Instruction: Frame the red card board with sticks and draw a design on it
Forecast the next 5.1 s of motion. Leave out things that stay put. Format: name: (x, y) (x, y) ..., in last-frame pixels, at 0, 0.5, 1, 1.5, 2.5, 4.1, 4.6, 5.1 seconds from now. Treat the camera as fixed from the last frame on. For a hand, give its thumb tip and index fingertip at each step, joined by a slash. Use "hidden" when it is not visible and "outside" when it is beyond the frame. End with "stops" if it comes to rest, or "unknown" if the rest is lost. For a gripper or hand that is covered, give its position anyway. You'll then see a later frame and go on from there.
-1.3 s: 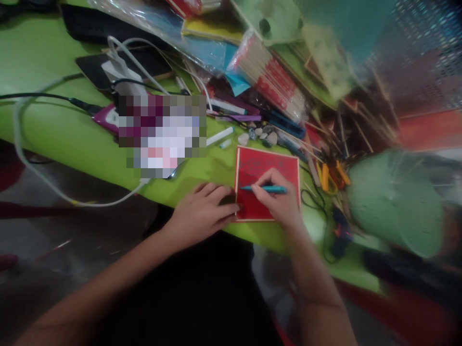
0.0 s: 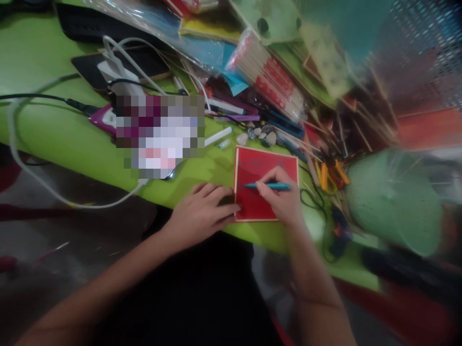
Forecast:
teal marker pen: (268, 186) (268, 188) (314, 178) (346, 177) (348, 198) (228, 154) (181, 144) (323, 183)
left hand: (235, 214)/(238, 207) (233, 213)/(238, 207) (231, 210)/(238, 206) (230, 208)/(237, 203) (270, 262)/(296, 240) unknown
right hand: (257, 183)/(262, 187) (256, 184)/(262, 188) (306, 171)/(309, 174) (341, 168)/(338, 167) (353, 196)/(341, 191) (217, 178)/(206, 161) (181, 164)/(163, 151) (333, 186)/(316, 177)

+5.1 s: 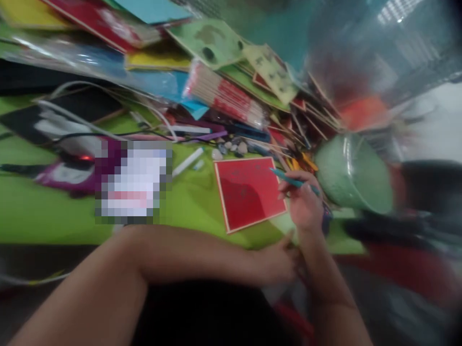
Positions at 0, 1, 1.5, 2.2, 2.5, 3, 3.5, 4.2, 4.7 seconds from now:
teal marker pen: (295, 182) (286, 189) (286, 190) (296, 189) (291, 193) (287, 195) (291, 192) (302, 190) (293, 188)
right hand: (302, 183)/(288, 177) (281, 186)/(284, 188) (281, 186)/(284, 190) (290, 185)/(293, 188) (285, 189)/(289, 192) (280, 192)/(284, 195) (286, 189)/(290, 194) (294, 185)/(298, 190) (287, 185)/(291, 188)

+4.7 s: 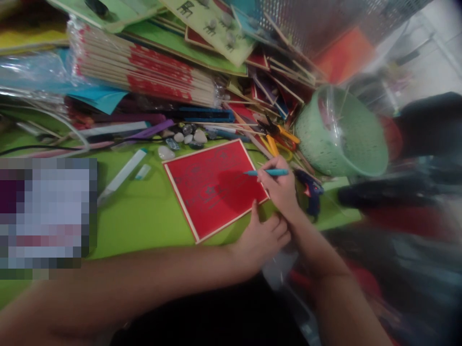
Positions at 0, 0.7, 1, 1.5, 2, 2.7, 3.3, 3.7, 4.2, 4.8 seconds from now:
teal marker pen: (266, 173) (268, 172) (268, 171) (256, 179) (259, 177) (268, 173) (273, 174) (273, 174) (270, 175) (257, 178)
right hand: (259, 170)/(265, 173) (261, 169)/(266, 172) (261, 168)/(266, 172) (249, 177)/(254, 178) (251, 175)/(256, 177) (261, 170)/(266, 172) (266, 171)/(270, 174) (266, 171)/(270, 175) (262, 172)/(266, 174) (249, 178)/(254, 179)

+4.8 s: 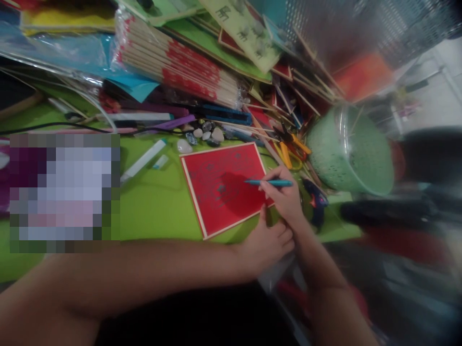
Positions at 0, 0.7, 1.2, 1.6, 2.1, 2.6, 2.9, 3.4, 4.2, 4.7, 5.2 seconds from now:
teal marker pen: (269, 183) (267, 183) (267, 186) (270, 188) (285, 179) (282, 177) (285, 180) (285, 181) (281, 179) (283, 181) (288, 181)
right hand: (262, 181)/(266, 183) (260, 183)/(264, 184) (259, 186)/(264, 187) (263, 186)/(267, 188) (277, 174)/(282, 177) (275, 174)/(279, 177) (279, 176)/(282, 180) (278, 177)/(281, 181) (273, 176)/(278, 179) (277, 177)/(281, 182) (280, 177)/(283, 180)

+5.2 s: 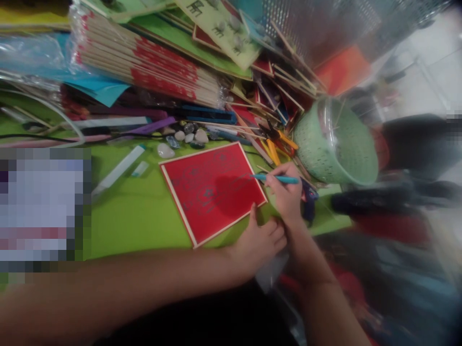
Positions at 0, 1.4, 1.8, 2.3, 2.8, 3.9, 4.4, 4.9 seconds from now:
teal marker pen: (276, 179) (258, 177) (256, 178) (251, 177) (251, 174) (260, 171) (265, 173) (266, 174)
right hand: (267, 175)/(271, 178) (249, 176)/(253, 176) (247, 177)/(251, 177) (242, 176)/(247, 176) (242, 174)/(248, 173) (252, 168)/(257, 171) (256, 169)/(261, 173) (257, 171)/(262, 175)

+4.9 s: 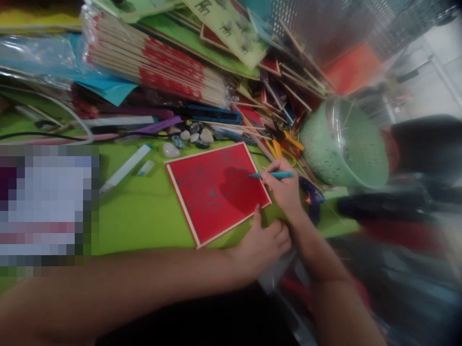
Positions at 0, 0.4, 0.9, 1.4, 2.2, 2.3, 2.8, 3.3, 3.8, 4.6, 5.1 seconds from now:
teal marker pen: (271, 175) (267, 172) (262, 174) (262, 174) (263, 175) (264, 174) (263, 173) (265, 174) (267, 174) (261, 174) (265, 171)
right hand: (262, 172)/(268, 176) (259, 169)/(265, 171) (254, 170)/(259, 173) (254, 171)/(259, 174) (254, 172)/(260, 175) (255, 170)/(261, 173) (255, 170)/(260, 173) (257, 170)/(262, 174) (258, 170)/(264, 174) (253, 171)/(258, 174) (258, 169)/(263, 172)

